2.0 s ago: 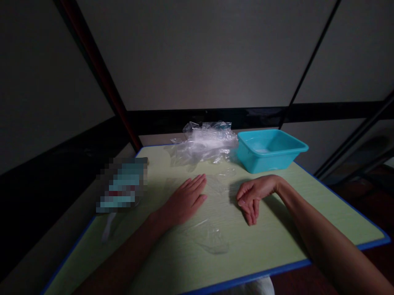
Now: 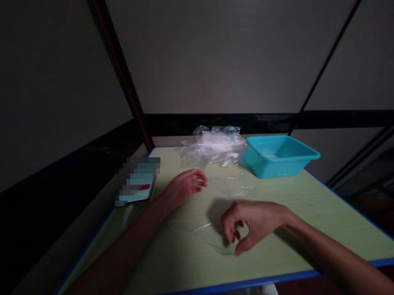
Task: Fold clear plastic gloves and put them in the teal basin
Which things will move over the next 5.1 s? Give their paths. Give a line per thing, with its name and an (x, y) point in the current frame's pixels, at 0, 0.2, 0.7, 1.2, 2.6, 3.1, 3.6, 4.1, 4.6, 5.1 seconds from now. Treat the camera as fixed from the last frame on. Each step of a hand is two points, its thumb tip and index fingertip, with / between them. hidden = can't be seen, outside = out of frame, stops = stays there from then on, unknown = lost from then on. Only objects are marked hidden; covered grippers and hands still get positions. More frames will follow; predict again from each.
clear plastic glove: (211, 211) (211, 211) (211, 210) (212, 208) (212, 206) (213, 205) (208, 203) stops
left hand: (198, 174)/(202, 176) (204, 188)/(207, 197) (200, 202)/(199, 210) (199, 206)/(201, 209) (217, 210)/(222, 213) (209, 211)/(211, 219) (191, 205)/(179, 221) (192, 197)/(186, 206) (194, 185)/(195, 188) (192, 185)/(195, 187)
right hand: (239, 259)/(235, 247) (246, 271)/(241, 259) (243, 250)/(241, 254) (235, 218)/(234, 219) (221, 204)/(220, 198) (219, 203)/(221, 201) (218, 203)/(221, 201) (235, 189)/(231, 181) (217, 202)/(225, 181) (221, 202)/(226, 179)

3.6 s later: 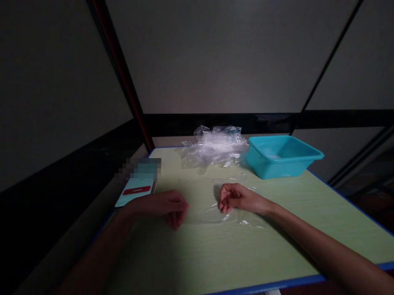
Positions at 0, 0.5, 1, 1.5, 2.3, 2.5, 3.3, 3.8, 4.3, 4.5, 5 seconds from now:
clear plastic glove: (211, 205) (213, 203) (213, 201) (212, 202) (217, 200) stops
left hand: (193, 207)/(181, 224) (194, 198)/(188, 208) (195, 186)/(197, 190) (194, 187)/(197, 188) (204, 204)/(205, 184) (204, 204)/(204, 184) (199, 205)/(201, 183) (201, 204)/(205, 182) (208, 207)/(213, 187) stops
right hand: (221, 205)/(223, 202) (238, 190)/(234, 182) (220, 204)/(227, 182) (223, 203)/(228, 180) unknown

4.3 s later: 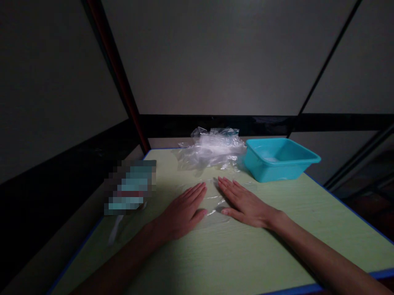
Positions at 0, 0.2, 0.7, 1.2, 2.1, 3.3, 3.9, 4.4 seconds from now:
left hand: (204, 211)/(210, 190) (205, 213)/(209, 190) (206, 214)/(208, 191) (206, 212)/(208, 190) (223, 244)/(232, 213) unknown
right hand: (222, 214)/(217, 184) (222, 216)/(217, 186) (222, 230)/(214, 192) (224, 232)/(215, 192) unknown

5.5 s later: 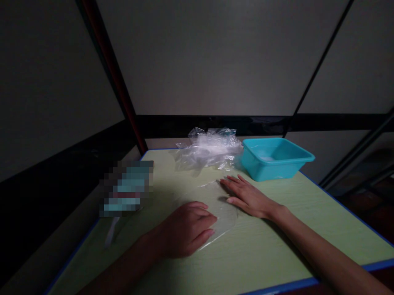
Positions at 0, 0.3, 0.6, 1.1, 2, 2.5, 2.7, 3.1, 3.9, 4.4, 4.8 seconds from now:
clear plastic glove: (215, 208) (216, 215) (215, 221) (215, 226) (217, 239) (217, 233) stops
left hand: (214, 232)/(218, 230) (227, 257)/(230, 245) (235, 281)/(243, 253) (235, 275)/(254, 258) (193, 193)/(199, 191) (191, 193)/(196, 186) (191, 193)/(197, 185) (191, 192)/(196, 185) (192, 193)/(197, 181) stops
right hand: (227, 202)/(220, 183) (227, 207)/(217, 186) (223, 216)/(211, 191) (222, 220)/(205, 199) (244, 195)/(235, 198) (234, 197)/(224, 185) (226, 197)/(217, 184) (221, 193)/(213, 177) (232, 182)/(225, 173) stops

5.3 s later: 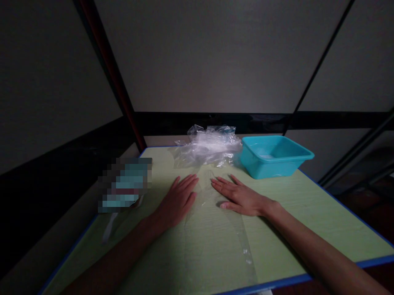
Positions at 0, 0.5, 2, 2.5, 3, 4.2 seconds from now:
left hand: (194, 194)/(200, 181) (195, 193)/(200, 180) (209, 183)/(217, 171) (234, 269)/(255, 237) (235, 275)/(260, 256) (207, 217)/(206, 188)
right hand: (222, 207)/(211, 184) (220, 252)/(197, 210) (222, 291)/(185, 252) (232, 192)/(216, 181) (227, 195)/(216, 179) (213, 209)/(213, 182)

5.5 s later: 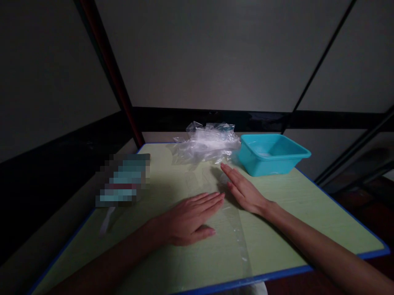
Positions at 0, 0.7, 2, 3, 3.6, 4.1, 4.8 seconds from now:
left hand: (215, 235)/(228, 203) (208, 210)/(222, 199) (179, 163)/(199, 173) (192, 172)/(213, 194) (194, 171)/(210, 199) (188, 167)/(206, 192) (189, 169)/(204, 193)
right hand: (228, 185)/(220, 167) (223, 198)/(211, 182) (221, 277)/(193, 239) (234, 184)/(211, 185) (225, 196)/(209, 185) (230, 211)/(216, 193) (230, 240)/(233, 241)

